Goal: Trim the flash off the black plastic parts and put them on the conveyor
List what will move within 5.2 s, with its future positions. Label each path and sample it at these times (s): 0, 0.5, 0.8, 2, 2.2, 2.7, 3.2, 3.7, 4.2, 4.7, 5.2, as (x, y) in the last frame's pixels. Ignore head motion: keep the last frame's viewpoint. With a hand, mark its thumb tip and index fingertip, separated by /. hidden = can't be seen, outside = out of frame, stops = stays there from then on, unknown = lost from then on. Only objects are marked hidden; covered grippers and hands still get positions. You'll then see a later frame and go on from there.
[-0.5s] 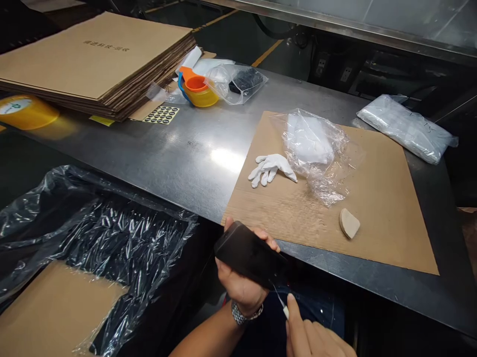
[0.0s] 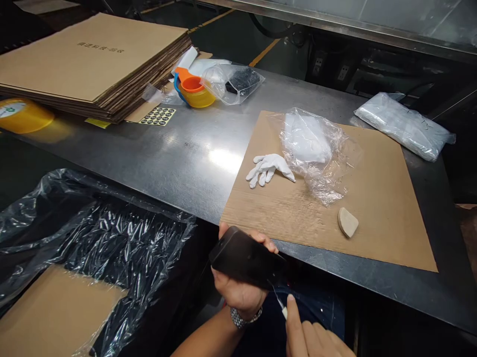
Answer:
black plastic housing: (247, 259) (259, 250) (271, 254) (271, 256) (271, 257) (270, 257) (273, 258) (277, 258) (279, 260) (280, 255) (291, 265)
cream utility knife: hidden hidden (314, 298) (310, 308) (309, 308) (309, 306) (310, 304) (312, 301) (311, 299) (321, 337) (377, 230)
left hand: (212, 262)/(224, 224) (234, 233)/(246, 213) (254, 225)/(269, 211) (251, 230)/(266, 212) (252, 230)/(267, 212) (250, 230)/(265, 212) (256, 228)/(271, 215) (265, 226)/(279, 220) (269, 225)/(280, 219) (267, 222)/(284, 216) (285, 231)/(309, 250)

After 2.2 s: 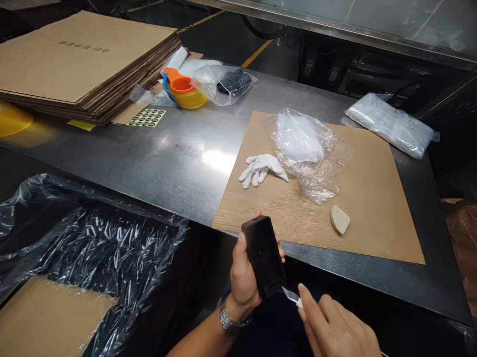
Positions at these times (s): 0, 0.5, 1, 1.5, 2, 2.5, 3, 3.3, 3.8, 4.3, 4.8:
black plastic housing: (263, 256) (262, 256) (265, 257) (269, 258) (272, 259) (273, 254) (284, 264) (286, 264) (288, 269) (295, 280) (301, 302)
cream utility knife: (302, 304) (301, 303) (303, 301) (305, 298) (304, 296) (314, 332) (368, 226) (378, 240) stops
left hand: (243, 230)/(259, 212) (242, 230)/(257, 212) (248, 228)/(263, 215) (258, 226)/(271, 219) (261, 225)/(273, 218) (259, 222)/(277, 215) (278, 230)/(301, 248) (280, 231)/(305, 253) (281, 235)/(306, 259) (292, 242)/(299, 263) (301, 253)/(320, 284)
right hand: (307, 307)/(301, 286) (306, 307)/(301, 285) (307, 305)/(303, 284) (307, 302)/(310, 313) (307, 301)/(309, 311) (308, 303)/(301, 338) (369, 229)/(368, 221) (317, 300)/(305, 293) (308, 317)/(304, 331) (285, 319)/(293, 308) (312, 256)/(304, 256)

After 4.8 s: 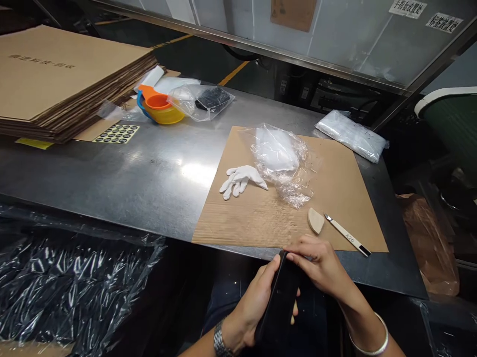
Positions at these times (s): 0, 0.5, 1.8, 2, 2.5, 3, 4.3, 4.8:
black plastic housing: (279, 299) (271, 282) (287, 292) (285, 281) (282, 230) (281, 225) (281, 225) (286, 236)
small clear plastic bag: hidden hidden hidden hidden (282, 168) (281, 168) (291, 191) (282, 213)
left hand: (279, 254)/(298, 281) (264, 242)/(283, 259) (288, 248)/(314, 279) (289, 239)/(308, 260) (286, 207)/(283, 197) (286, 179)/(291, 171) (286, 185)/(288, 190) (265, 209)/(268, 215)
right hand: (288, 255)/(281, 256) (280, 306)/(284, 256) (318, 251)/(308, 258) (324, 253)/(314, 254) (287, 173)/(288, 173) (285, 167)/(284, 166) (295, 189)/(295, 197) (297, 242)/(296, 246)

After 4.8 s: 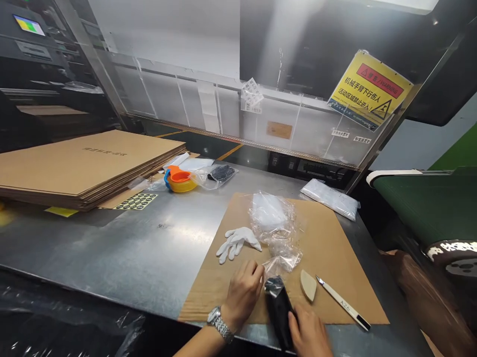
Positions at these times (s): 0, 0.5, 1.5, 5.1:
black plastic housing: (280, 311) (286, 355) (284, 301) hidden
small clear plastic bag: (274, 276) (286, 292) (290, 296) hidden
left hand: (258, 272)/(261, 279) (274, 296)/(278, 299) (299, 326)/(306, 327) unknown
right hand: (290, 313)/(290, 321) (303, 355)/outside (306, 320)/(302, 306) outside

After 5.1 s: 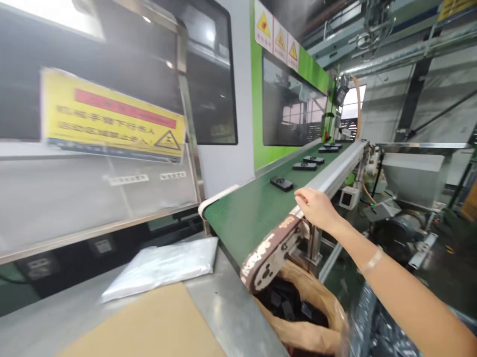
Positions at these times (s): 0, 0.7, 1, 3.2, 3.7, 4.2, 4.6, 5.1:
black plastic housing: (281, 183) outside hidden hidden hidden hidden hidden hidden
right hand: (298, 199)/(296, 198) outside unknown

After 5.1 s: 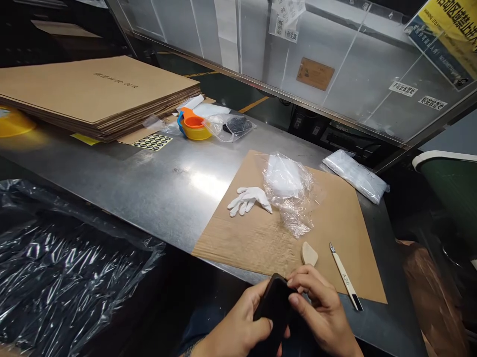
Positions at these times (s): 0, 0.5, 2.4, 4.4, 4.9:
black plastic housing: (271, 313) (272, 311) (242, 275) (222, 274) (221, 273)
left hand: (279, 329)/(290, 301) (277, 328)/(289, 297) (224, 248)/(240, 233) (194, 262)/(205, 233) (190, 272)/(205, 239)
right hand: (292, 298)/(287, 290) (291, 294)/(290, 300) unknown

